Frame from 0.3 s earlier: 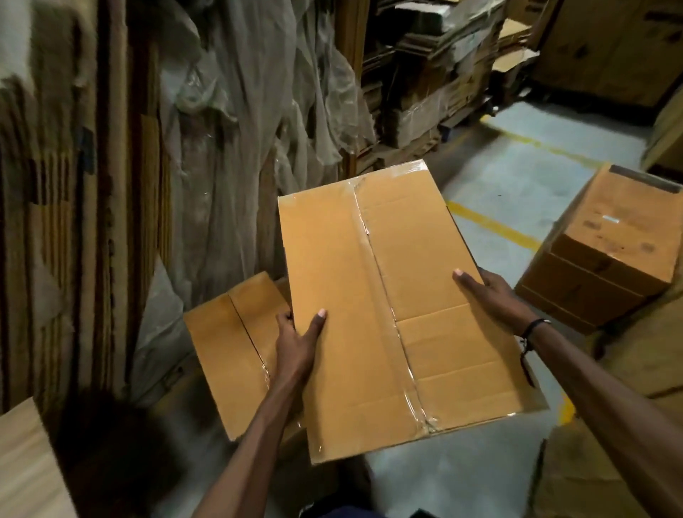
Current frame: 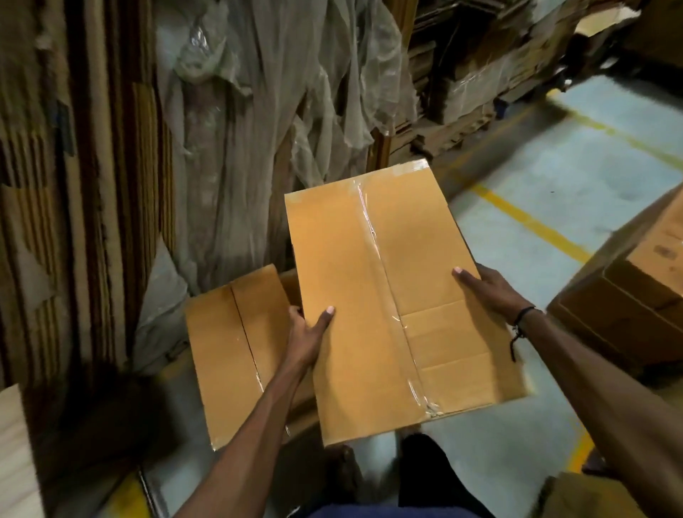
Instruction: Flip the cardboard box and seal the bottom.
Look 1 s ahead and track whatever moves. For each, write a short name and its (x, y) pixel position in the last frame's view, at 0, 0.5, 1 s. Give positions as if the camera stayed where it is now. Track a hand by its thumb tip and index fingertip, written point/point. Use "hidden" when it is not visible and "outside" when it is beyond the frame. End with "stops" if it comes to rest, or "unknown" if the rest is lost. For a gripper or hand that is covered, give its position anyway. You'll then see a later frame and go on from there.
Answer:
taped brown cardboard box: (393, 299) (362, 284) (354, 285)
right hand: (457, 267)/(456, 271) (402, 263)/(400, 265) (394, 269)/(393, 269)

